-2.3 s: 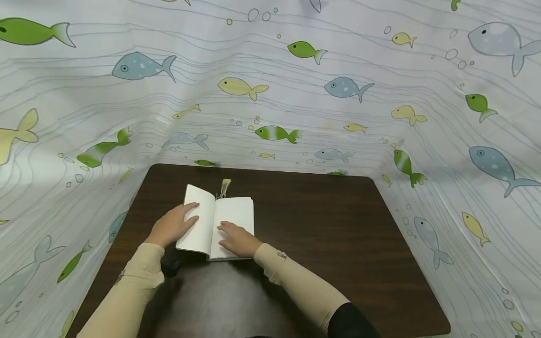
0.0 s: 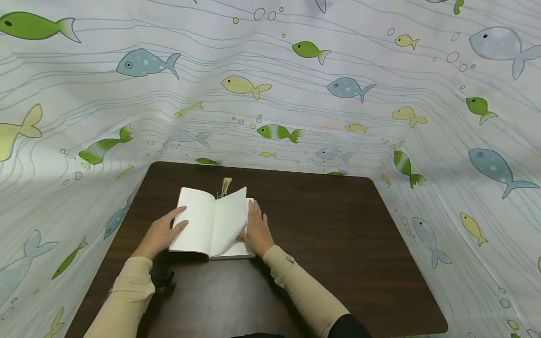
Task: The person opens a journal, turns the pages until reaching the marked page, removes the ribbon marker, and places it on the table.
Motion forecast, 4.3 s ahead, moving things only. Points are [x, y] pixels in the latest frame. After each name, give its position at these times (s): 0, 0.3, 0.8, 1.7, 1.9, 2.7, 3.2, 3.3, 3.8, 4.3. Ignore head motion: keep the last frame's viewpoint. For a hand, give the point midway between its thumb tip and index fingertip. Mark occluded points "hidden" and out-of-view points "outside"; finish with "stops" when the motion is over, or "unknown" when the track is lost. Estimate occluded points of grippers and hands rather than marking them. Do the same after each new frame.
right hand: [236, 222] [210, 229] [214, 240] [238, 227] [234, 226] [203, 251] [237, 246] [237, 245] [236, 241] [220, 228]

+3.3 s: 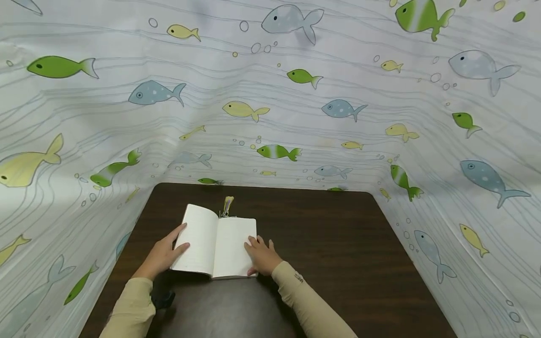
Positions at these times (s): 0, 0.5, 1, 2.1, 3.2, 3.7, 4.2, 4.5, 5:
right hand: [239, 261] [239, 257] [223, 244] [241, 259] [222, 244] [197, 274] [238, 261] [242, 260] [245, 251]

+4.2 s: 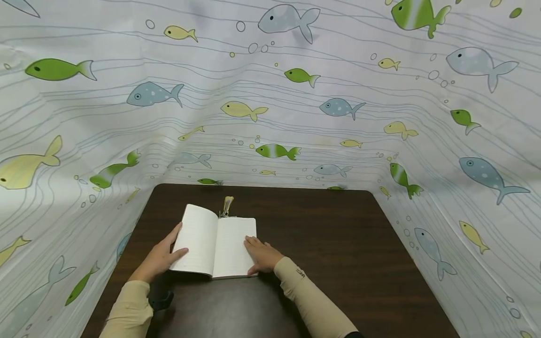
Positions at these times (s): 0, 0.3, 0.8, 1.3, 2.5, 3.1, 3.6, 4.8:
right hand: [238, 260] [242, 259] [244, 251] [221, 241] [242, 261] [242, 253] [224, 244] [242, 260]

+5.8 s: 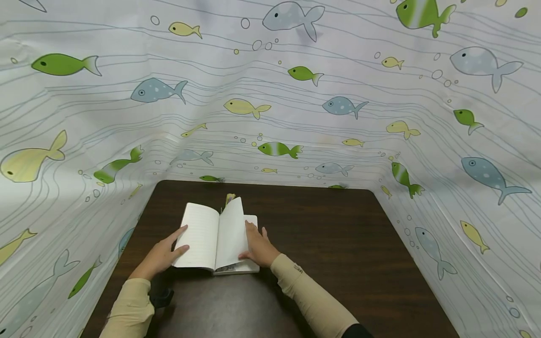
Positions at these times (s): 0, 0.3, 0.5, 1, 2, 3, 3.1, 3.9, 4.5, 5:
pale green bookmark with blue patterned ends and yellow tassel: hidden [227, 241] [227, 241] [227, 241] [228, 242] [341, 229] [346, 230] stops
right hand: [236, 240] [217, 237] [203, 253] [216, 259] [226, 241] [338, 231] [344, 233] [242, 250] [241, 243] [205, 246]

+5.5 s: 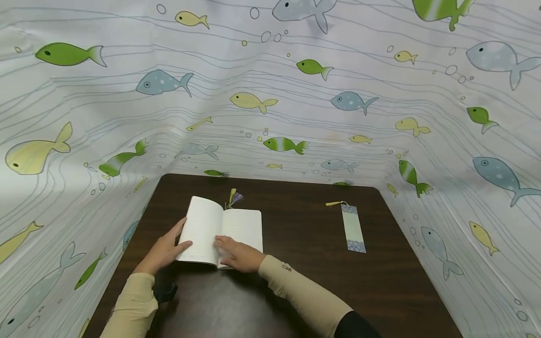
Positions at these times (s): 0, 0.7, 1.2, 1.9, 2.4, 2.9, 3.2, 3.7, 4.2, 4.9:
right hand: [212, 255] [248, 251] [247, 245] [226, 224] [201, 258] [232, 253] [248, 251] [248, 249] [248, 239] [224, 227]

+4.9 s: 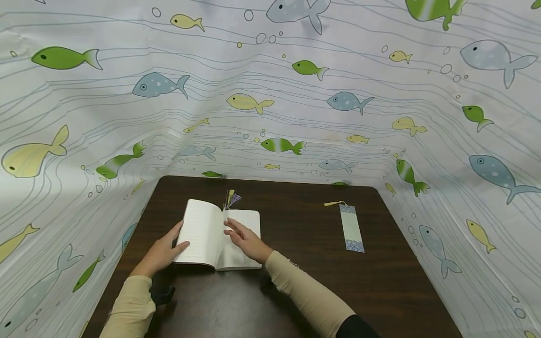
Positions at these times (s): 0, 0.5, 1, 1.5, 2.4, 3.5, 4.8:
right hand: [222, 227] [202, 259] [230, 255] [245, 251] [230, 231] [232, 254] [244, 242]

